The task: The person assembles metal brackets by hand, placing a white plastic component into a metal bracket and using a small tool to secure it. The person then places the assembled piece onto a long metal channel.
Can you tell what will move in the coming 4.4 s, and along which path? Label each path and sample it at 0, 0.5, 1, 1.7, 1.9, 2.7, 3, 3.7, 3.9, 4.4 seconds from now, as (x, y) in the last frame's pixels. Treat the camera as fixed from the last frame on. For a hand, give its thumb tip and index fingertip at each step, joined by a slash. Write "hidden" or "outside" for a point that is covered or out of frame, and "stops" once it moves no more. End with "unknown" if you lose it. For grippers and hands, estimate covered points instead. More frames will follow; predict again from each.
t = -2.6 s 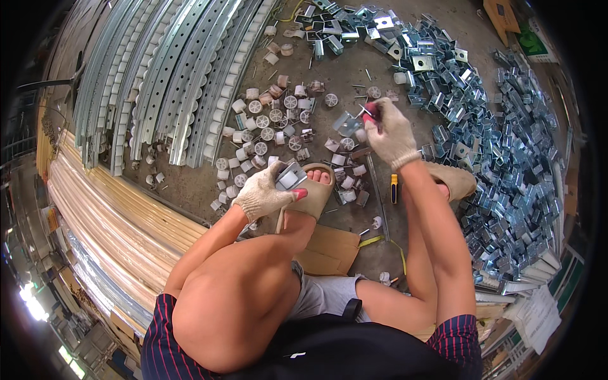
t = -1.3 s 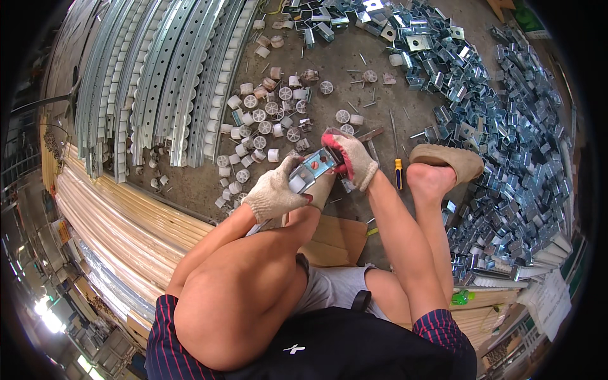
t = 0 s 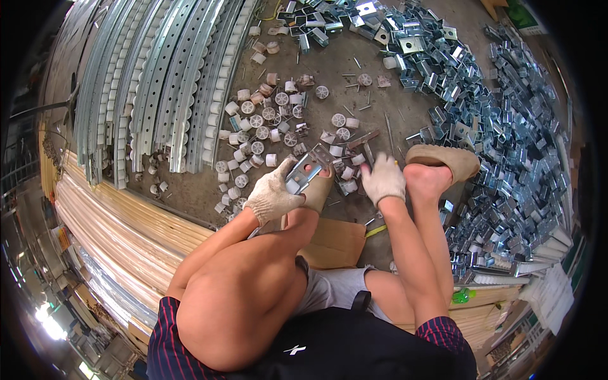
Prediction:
metal roller track with white wheels: (255, 215) (257, 220) (255, 227) (224, 227) (240, 205) (133, 202) (92, 221) (268, 188) (266, 186) (236, 221)
metal end bracket: (310, 167) (308, 165) (304, 172) (281, 158) (270, 157) (231, 146) (193, 253) (177, 275) (173, 281) (163, 296)
metal-handled hammer: (371, 161) (414, 149) (350, 180) (386, 172) (367, 178) stops
metal end bracket: hidden hidden hidden hidden hidden hidden (438, 111) (422, 89) (417, 107) (410, 118)
left hand: (302, 199)/(293, 166) (300, 201)/(291, 166) (307, 196)/(296, 162) (278, 217)/(269, 195) (267, 278)/(259, 261) (261, 273)/(258, 261) (247, 259)/(246, 248) (264, 274)/(257, 256) (254, 262)/(245, 240) (300, 165)/(285, 149)
right hand: (363, 162)/(376, 155) (395, 167)/(389, 159) (364, 192)/(356, 176) (380, 184)/(391, 166) (370, 190)/(376, 173) (426, 131)/(431, 127) (430, 121)/(438, 111) (416, 107)/(412, 92) (413, 114)/(414, 107) (387, 151)/(393, 137)

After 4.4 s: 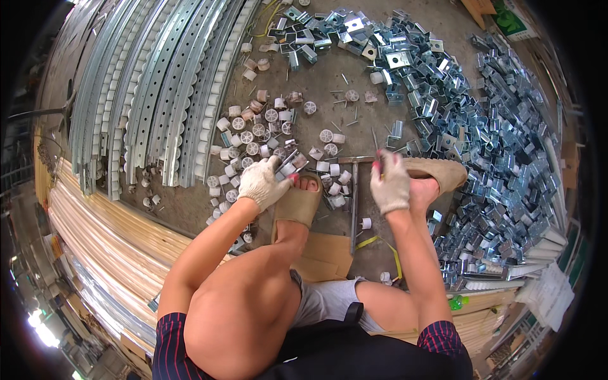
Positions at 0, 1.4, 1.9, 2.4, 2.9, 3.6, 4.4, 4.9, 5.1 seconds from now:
yellow and black screwdriver: (378, 161) (370, 172) (350, 186) (329, 198) (318, 208) (318, 194) (313, 186) (307, 188) (307, 188)
left hand: (292, 179)/(277, 163) (292, 159)/(286, 157) (293, 161)/(286, 156) (291, 161)/(290, 156) (298, 168)/(290, 156) (292, 174)/(286, 160) (296, 175)/(293, 158) stops
right hand: (377, 165)/(383, 151) (367, 178)/(374, 167) (349, 191)/(344, 178) (331, 204)/(325, 189) (321, 211)/(317, 196) (324, 208)/(321, 191) (324, 205)/(320, 194) (320, 209)/(314, 193) (320, 211)/(315, 195)

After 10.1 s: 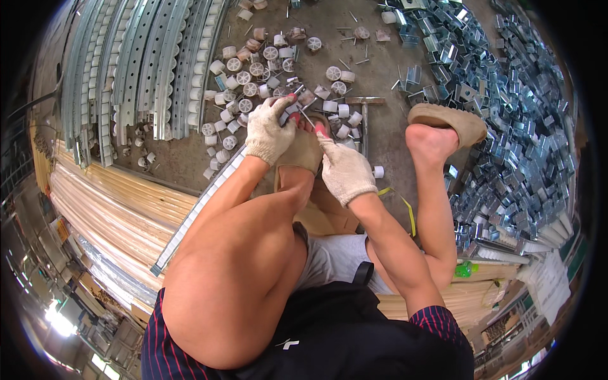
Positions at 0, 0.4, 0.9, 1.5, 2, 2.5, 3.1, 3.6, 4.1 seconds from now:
metal roller track with white wheels: (215, 185) (215, 185) (215, 183) (221, 175) (225, 170) (224, 173) (225, 170) (222, 174) (220, 179)
yellow and black screwdriver: (316, 129) (315, 123) (312, 120) (312, 119) (311, 121) (311, 127) (309, 119) (316, 123) (310, 123)
right hand: (329, 157)/(320, 135) (330, 150)/(320, 130) (329, 149)/(319, 132) (327, 146)/(318, 130) (326, 146)/(317, 131) (326, 151)/(316, 131) (324, 144)/(315, 124) (331, 150)/(323, 131) (321, 141)/(310, 122)

